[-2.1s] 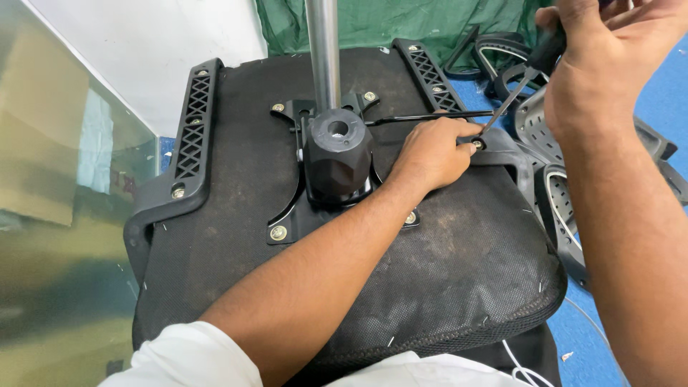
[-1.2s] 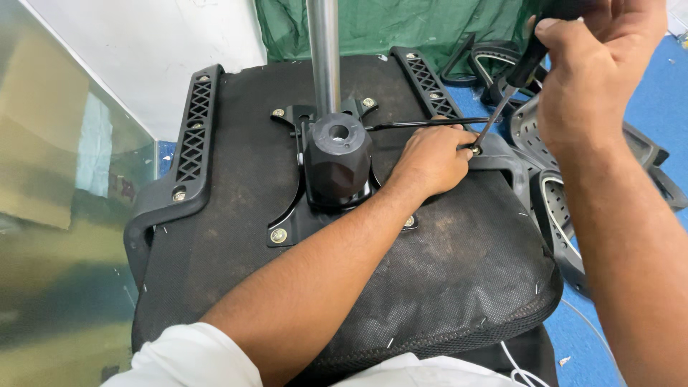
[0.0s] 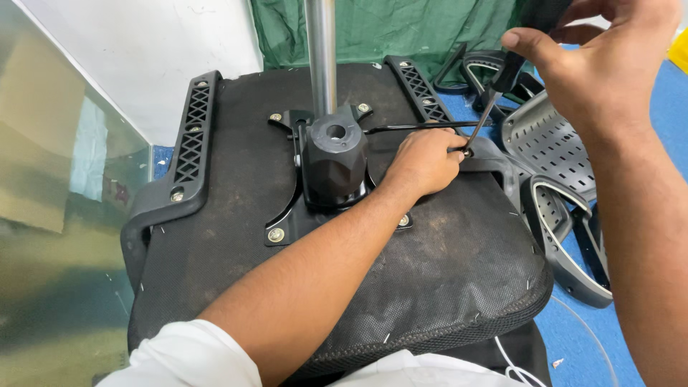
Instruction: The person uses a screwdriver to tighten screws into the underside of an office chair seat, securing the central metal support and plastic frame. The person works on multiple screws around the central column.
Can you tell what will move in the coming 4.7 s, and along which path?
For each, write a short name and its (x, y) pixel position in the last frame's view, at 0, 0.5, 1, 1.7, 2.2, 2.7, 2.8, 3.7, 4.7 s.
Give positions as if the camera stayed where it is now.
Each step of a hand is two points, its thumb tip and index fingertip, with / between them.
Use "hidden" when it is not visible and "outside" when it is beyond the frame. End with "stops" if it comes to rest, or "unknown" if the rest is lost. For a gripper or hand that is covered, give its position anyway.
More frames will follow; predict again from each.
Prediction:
black-handled screwdriver: (507, 73) (513, 78) (516, 78) (516, 69) (528, 67) (513, 65) (509, 67) (515, 69) (511, 65)
right hand: (524, 42)/(551, 13) (539, 35)/(564, 10) (552, 31)/(572, 5) (549, 21)/outside (561, 28)/outside (542, 30)/outside (539, 35)/outside (551, 19)/outside (542, 29)/outside

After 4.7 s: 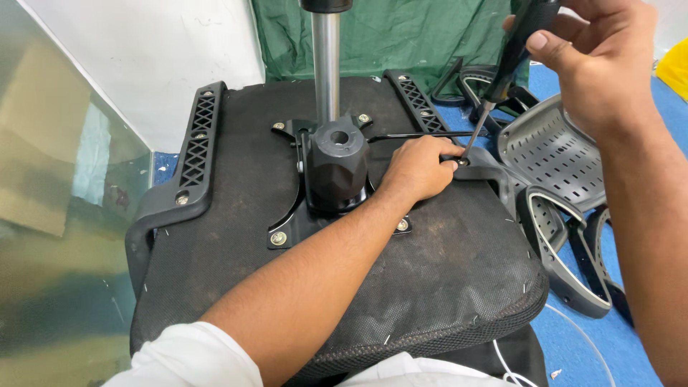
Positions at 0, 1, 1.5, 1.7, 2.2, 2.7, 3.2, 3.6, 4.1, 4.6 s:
right hand: (532, 46)/(541, 1) (524, 43)/(543, 12) (527, 47)/outside (525, 43)/outside (524, 47)/outside (528, 42)/(545, 9) (529, 36)/(544, 0) (524, 40)/(521, 9) (520, 53)/(509, 10) (515, 46)/(534, 4)

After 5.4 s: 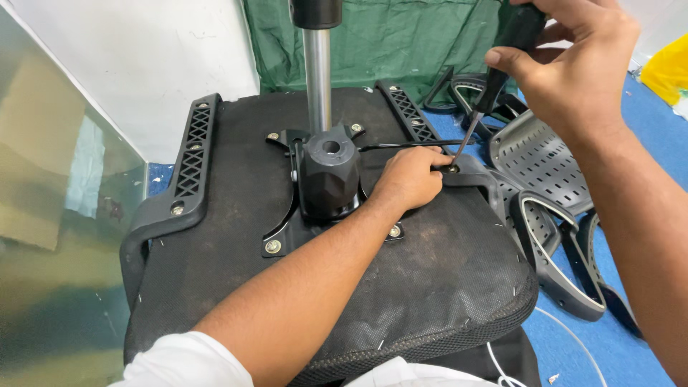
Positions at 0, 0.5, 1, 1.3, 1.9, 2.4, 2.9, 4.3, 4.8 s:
right hand: (495, 57)/(511, 7) (489, 65)/(492, 10) (505, 68)/(502, 7) (502, 65)/(511, 2) (515, 56)/(513, 9) (500, 56)/(503, 5) (513, 61)/(511, 2) (488, 72)/(491, 16) (485, 73)/(490, 12)

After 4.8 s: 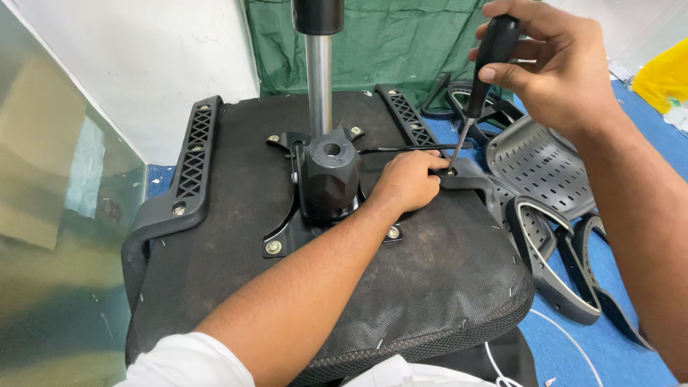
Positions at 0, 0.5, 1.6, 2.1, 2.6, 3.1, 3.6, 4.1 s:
right hand: (483, 77)/(488, 17) (490, 78)/(501, 23) (496, 70)/(505, 32) (499, 78)/(505, 39) (493, 71)/(499, 31) (486, 71)/(500, 38) (482, 78)/(489, 37) (483, 77)/(497, 42)

